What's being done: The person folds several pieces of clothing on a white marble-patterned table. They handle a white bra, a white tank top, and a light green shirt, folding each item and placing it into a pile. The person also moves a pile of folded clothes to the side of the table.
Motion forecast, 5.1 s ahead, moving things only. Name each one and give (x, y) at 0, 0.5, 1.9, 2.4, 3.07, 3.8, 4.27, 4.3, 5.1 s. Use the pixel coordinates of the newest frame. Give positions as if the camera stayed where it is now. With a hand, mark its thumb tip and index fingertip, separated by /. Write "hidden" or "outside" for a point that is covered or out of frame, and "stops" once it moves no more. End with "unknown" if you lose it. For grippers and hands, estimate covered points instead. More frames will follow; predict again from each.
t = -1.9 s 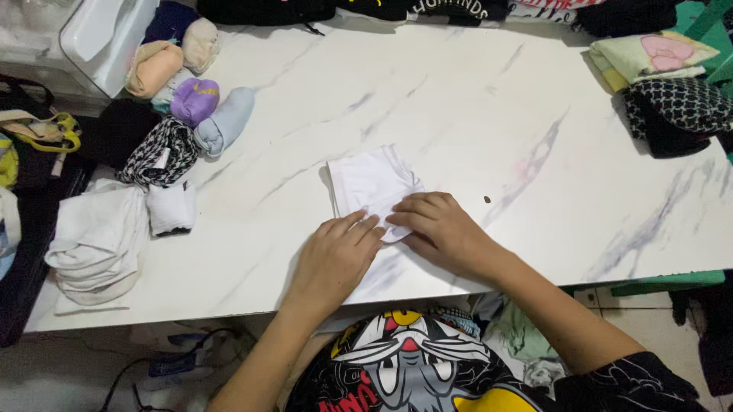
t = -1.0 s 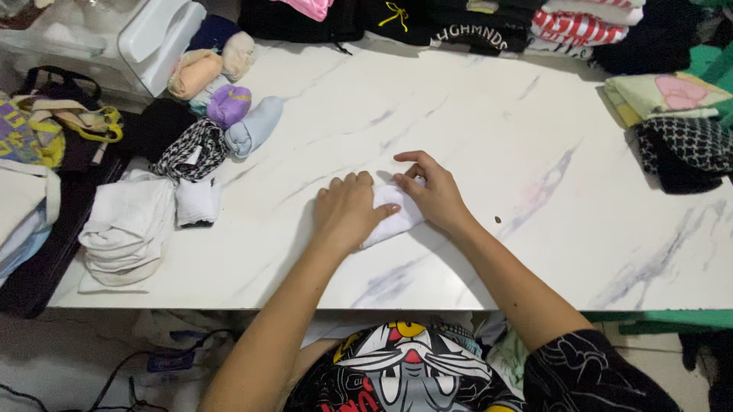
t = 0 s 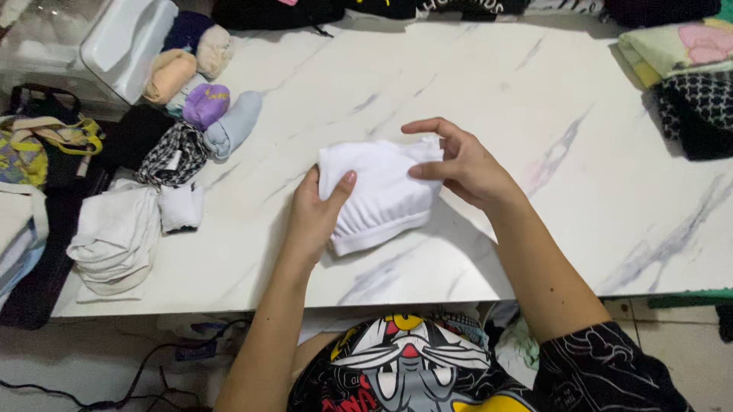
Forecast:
white sports bra: (380, 192) (411, 181) (415, 109) (418, 164) (417, 178) (419, 210) (411, 220) (410, 220) (449, 229)
left hand: (355, 174)/(339, 158) (363, 219)/(360, 194) (310, 137)/(297, 133) (360, 162)/(361, 148) (401, 198)/(406, 191) (384, 255)/(400, 237) (415, 264)/(402, 239) (413, 263)/(401, 238) (441, 282)/(438, 258)
right hand: (415, 176)/(405, 132) (451, 150)/(444, 118) (541, 121)/(535, 124) (489, 160)/(484, 143) (444, 185)/(441, 174) (446, 259)/(437, 237) (426, 237)/(408, 223) (427, 235)/(410, 224) (523, 253)/(515, 250)

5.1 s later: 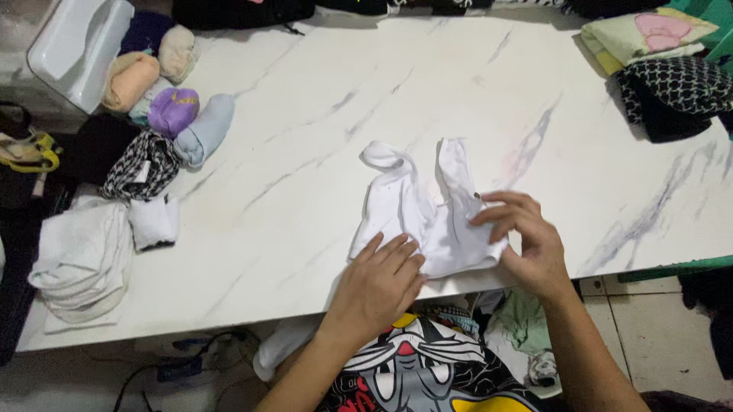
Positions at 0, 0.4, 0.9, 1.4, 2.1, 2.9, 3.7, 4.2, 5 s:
white sports bra: (426, 229) (410, 228) (406, 208) (400, 209) (401, 183) (402, 184) (274, 197) outside outside
left hand: (422, 282)/(418, 259) (408, 248)/(381, 218) (379, 260)/(376, 236) (383, 264)/(370, 235) (363, 173)/(361, 168) (378, 197)/(388, 199) (214, 261)/(223, 204) outside outside
right hand: (499, 247)/(491, 244) (428, 229)/(407, 218) (439, 143)/(426, 139) (401, 122)/(399, 97) (430, 168)/(414, 148) (416, 146)/(398, 113) (287, 194)/(290, 155) outside outside

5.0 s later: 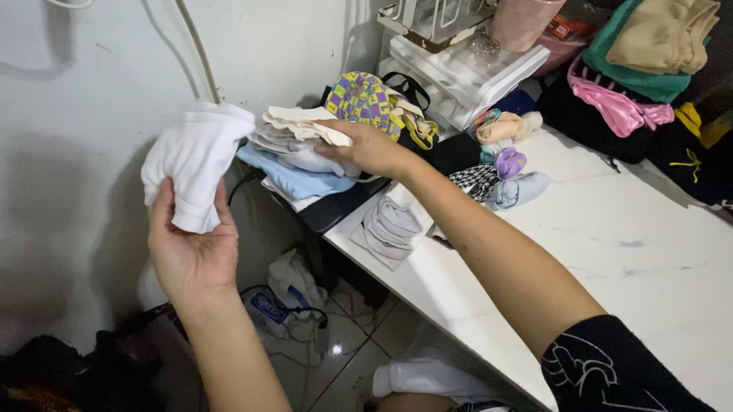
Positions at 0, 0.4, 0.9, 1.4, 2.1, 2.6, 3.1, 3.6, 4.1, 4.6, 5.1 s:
white sports bra: (195, 160) (202, 149) (288, 144) hidden hidden hidden hidden hidden hidden hidden hidden
stack of cream and white folded garments: (298, 132) (317, 112) (390, 36) (286, 139) (323, 119) (343, 120) hidden hidden hidden hidden hidden
left hand: (161, 185)/(171, 166) (171, 171)/(178, 152) (270, 146)/(270, 132) (264, 141)/(280, 133) (323, 102)/(302, 80) (415, 141)/(378, 101) (680, 411)/(676, 345) outside/(704, 369) outside/(711, 383) outside outside
right hand: (317, 158)/(313, 126) (334, 135)/(339, 105) (409, 32)/(402, 27) (292, 174)/(270, 118) (304, 166)/(292, 127) (494, 223)/(528, 169) (687, 392)/outside outside outside outside outside

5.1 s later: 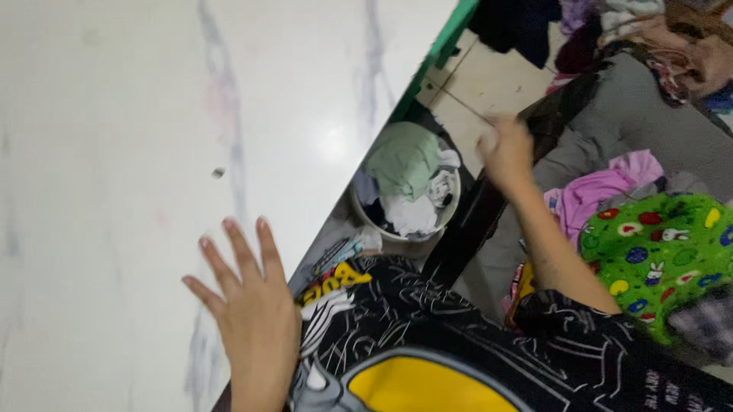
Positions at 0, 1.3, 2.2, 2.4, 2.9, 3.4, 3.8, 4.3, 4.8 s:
light green shorts: (403, 160) (438, 154) (18, 202) outside outside outside outside (117, 230) (166, 267)
left hand: (277, 281)/(264, 222) (378, 192)/(369, 143) outside (55, 275)/outside unknown
right hand: (477, 144)/(481, 121) (442, 146)/(435, 137) unknown

